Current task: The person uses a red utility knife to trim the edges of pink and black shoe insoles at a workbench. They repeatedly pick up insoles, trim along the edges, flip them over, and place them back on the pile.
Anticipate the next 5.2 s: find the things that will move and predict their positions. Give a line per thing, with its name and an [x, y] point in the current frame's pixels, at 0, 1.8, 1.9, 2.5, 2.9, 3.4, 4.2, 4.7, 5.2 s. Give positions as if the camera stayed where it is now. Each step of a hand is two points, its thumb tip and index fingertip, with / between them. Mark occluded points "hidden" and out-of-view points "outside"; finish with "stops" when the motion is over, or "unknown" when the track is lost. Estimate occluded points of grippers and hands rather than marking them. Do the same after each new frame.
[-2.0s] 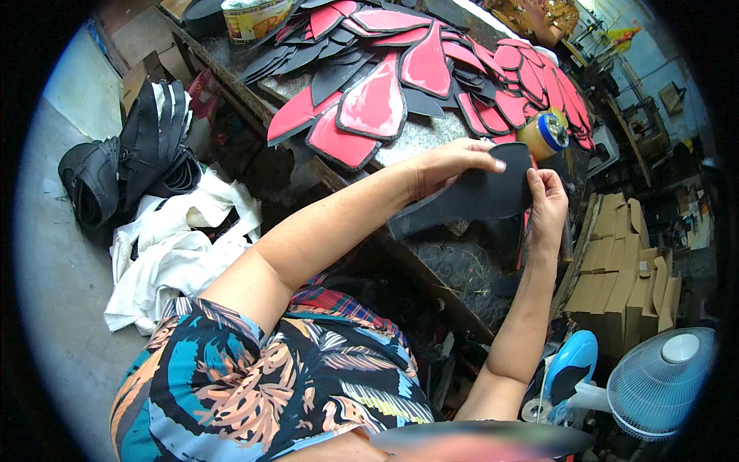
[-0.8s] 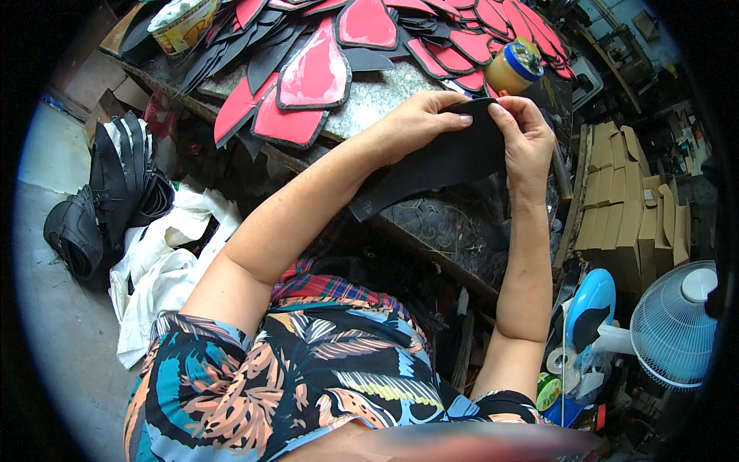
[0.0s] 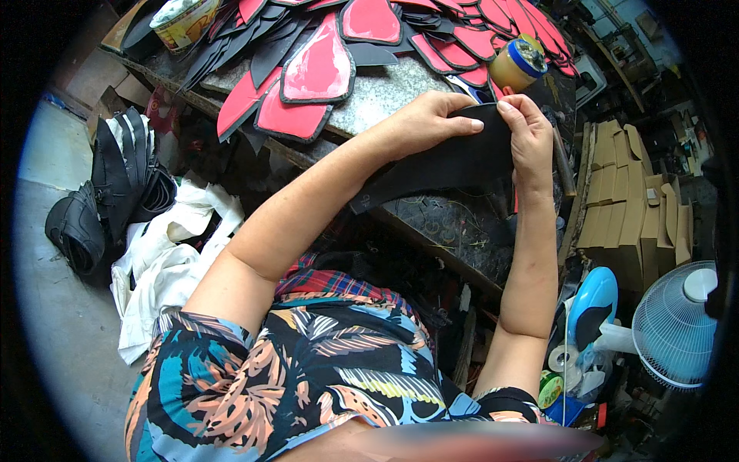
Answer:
pink and black insole piece: [456, 159] [461, 169] [460, 170] [452, 167] [448, 170] [470, 120] [474, 174] [424, 112] [415, 120]
claw hammer: [562, 159] [562, 159] [562, 159] [562, 159] [562, 159] [562, 159] [562, 159] [553, 132] [559, 115]
left hand: [479, 125]/[484, 121] [477, 116]/[480, 120] [477, 116]/[479, 120] [473, 114]/[470, 119] [473, 117]/[470, 125] [445, 79]/[456, 73] [464, 113]/[473, 91] [404, 126]/[415, 97] [388, 129]/[405, 122]
right hand: [500, 100]/[494, 102] [487, 107]/[491, 99] [487, 106]/[490, 100] [483, 106]/[482, 100] [484, 103]/[476, 107] [495, 107]/[485, 108] [474, 132]/[467, 136] [553, 139]/[564, 134] [560, 148]/[565, 120]

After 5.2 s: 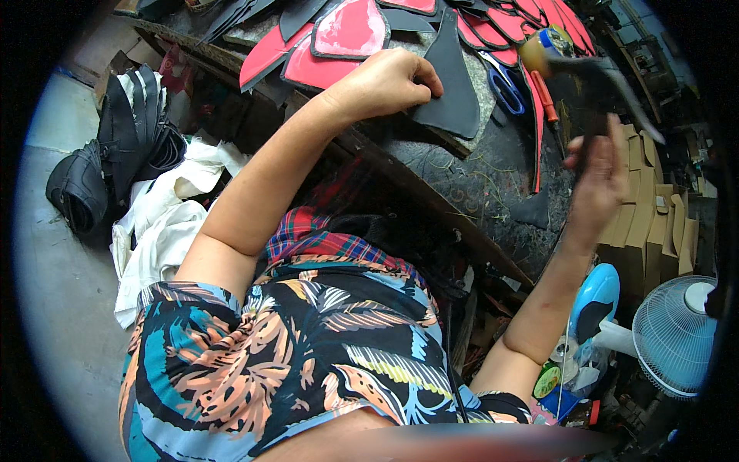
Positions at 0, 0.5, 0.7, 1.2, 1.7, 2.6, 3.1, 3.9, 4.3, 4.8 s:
claw hammer: [597, 98] [507, 125] [512, 112] [506, 64] [564, 139] [514, 131] [546, 120] [485, 57] [486, 44] [500, 117]
blue-handled scissors: [502, 84] [502, 84] [502, 84] [495, 78] [535, 153] [565, 139] stops
left hand: [418, 95]/[434, 91] [423, 95]/[438, 90] [423, 93]/[437, 89] [425, 90]/[431, 81] [424, 93]/[430, 83] [441, 97]/[439, 76] [422, 79]/[438, 73] [413, 42]/[429, 11] [410, 41]/[424, 16] [436, 64]/[440, 46]
right hand: [587, 134]/[593, 110] [525, 157]/[534, 132] [521, 146]/[526, 129] [502, 96]/[520, 84] [541, 175]/[552, 161] [528, 160]/[541, 138] [541, 152]/[547, 135] [500, 98]/[508, 81] [499, 83]/[503, 68] [516, 148]/[524, 131]

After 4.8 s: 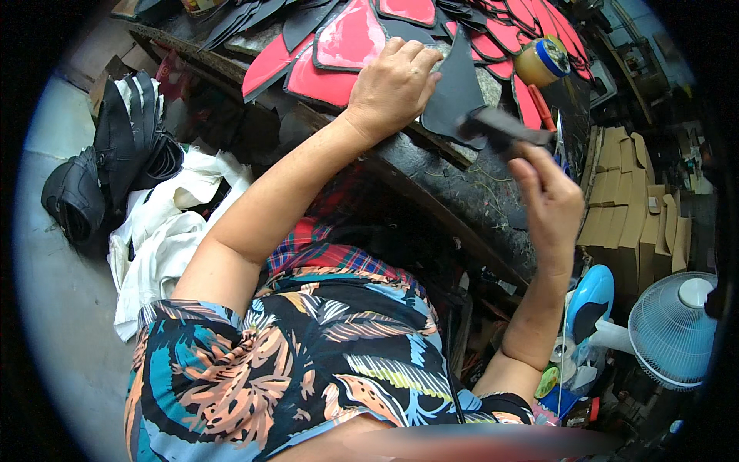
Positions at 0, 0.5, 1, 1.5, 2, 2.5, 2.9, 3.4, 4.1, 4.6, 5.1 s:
pink and black insole piece: [455, 95] [469, 114] [466, 123] [455, 123] [420, 143] [416, 142] [417, 142] [402, 114] outside [499, 39] [521, 50]
claw hammer: [503, 133] [519, 113] [504, 86] [568, 129] [536, 98] [554, 105] [541, 91] [521, 152] [506, 164] stops
left hand: [436, 76]/[440, 58] [447, 126]/[459, 73] [446, 127]/[440, 83] [440, 102]/[444, 80] [394, 114]/[402, 100] [388, 111]/[399, 97] [386, 111]/[397, 96] [373, 96]/[389, 76] [507, 25]/[520, 10] [505, 99]/[501, 79] [499, 65]/[509, 58]
right hand: [514, 159]/[521, 142] [530, 137]/[535, 120] [517, 107]/[521, 97] [568, 159]/[574, 141] [540, 124]/[546, 107] [545, 130]/[549, 115] [531, 123]/[535, 107] [526, 173]/[539, 153] [516, 178]/[529, 161] [518, 177]/[526, 162] [534, 128]/[543, 115]

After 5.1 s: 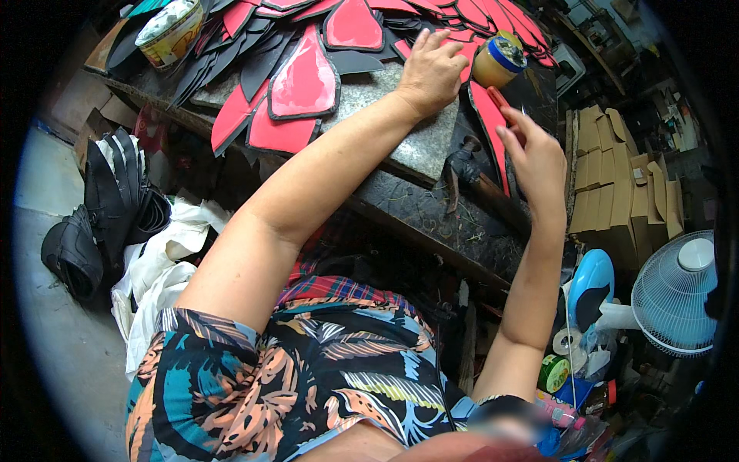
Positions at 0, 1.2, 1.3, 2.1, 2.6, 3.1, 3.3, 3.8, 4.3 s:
pink and black insole piece: [464, 58] [451, 66] stops
pink and black insole piece: [490, 121] [503, 100] [500, 104] [499, 113] [507, 108] [511, 108] [503, 113] [522, 72] [419, 172]
left hand: [455, 74]/[464, 64] [480, 81]/[468, 33] [481, 80]/[468, 38] [489, 93]/[484, 78] [485, 86]/[478, 78] [481, 70]/[483, 66] [486, 77]/[491, 58] [458, 7]/[466, 6] [400, 126]/[404, 117]
right hand: [498, 131]/[505, 115] [522, 101]/[516, 93] [521, 98]/[514, 93] [524, 97]/[518, 97] [515, 103]/[515, 99] [528, 102]/[521, 98] [519, 103]/[509, 99] [524, 127]/[533, 119] [520, 127]/[527, 118]

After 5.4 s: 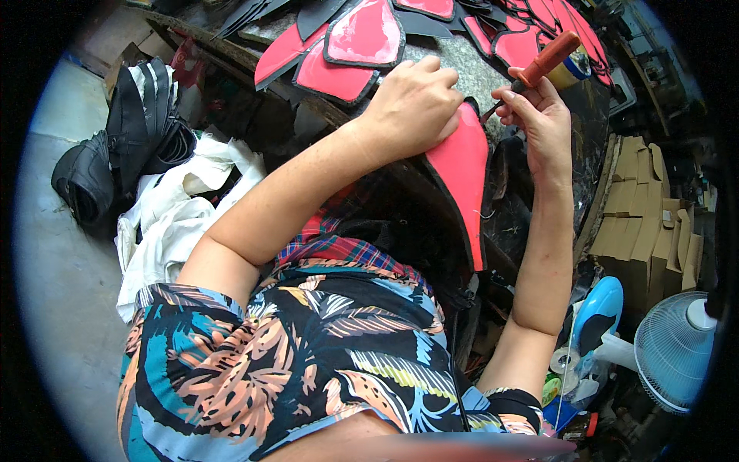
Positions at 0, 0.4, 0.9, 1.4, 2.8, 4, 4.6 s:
pink and black insole piece: [461, 162] [457, 164] [482, 172] [464, 161] stops
red-handled awl tool: [543, 64] [565, 79] [613, 103] [570, 94] [557, 94] [555, 87] [558, 95]
left hand: [451, 114]/[452, 98] [465, 112]/[462, 93] [460, 127]/[481, 120] [465, 104]/[473, 80] [457, 100]/[464, 92] [453, 97]/[457, 88] [453, 99]/[456, 90]
right hand: [506, 89]/[512, 73] [518, 88]/[523, 83] [566, 84]/[570, 81] [512, 83]/[521, 85] [491, 96]/[500, 96] [485, 90]/[496, 89] [499, 88]/[509, 85]

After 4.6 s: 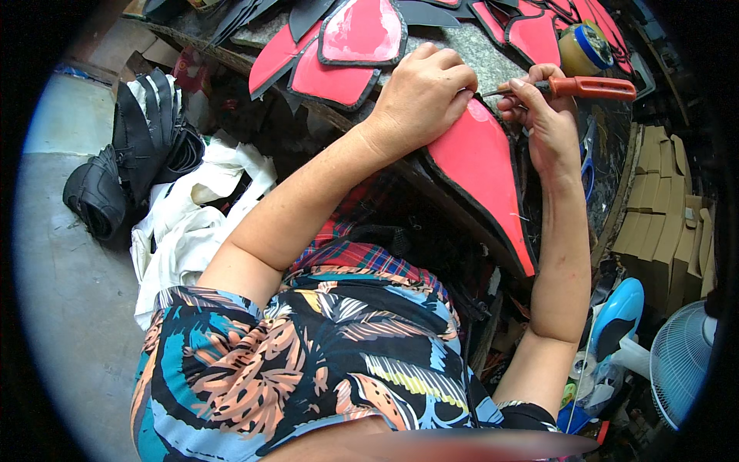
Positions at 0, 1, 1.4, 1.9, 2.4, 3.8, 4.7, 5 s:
red-handled awl tool: [580, 88] [577, 79] [579, 81] [583, 84] [565, 103] [570, 92] [570, 83] [565, 83]
right hand: [514, 80]/[526, 77] [511, 76]/[522, 75] [512, 76]/[522, 75] [511, 77]/[519, 78] [488, 88]/[499, 85] [490, 84]/[503, 81] [495, 79]/[508, 79] [487, 81]/[500, 79]

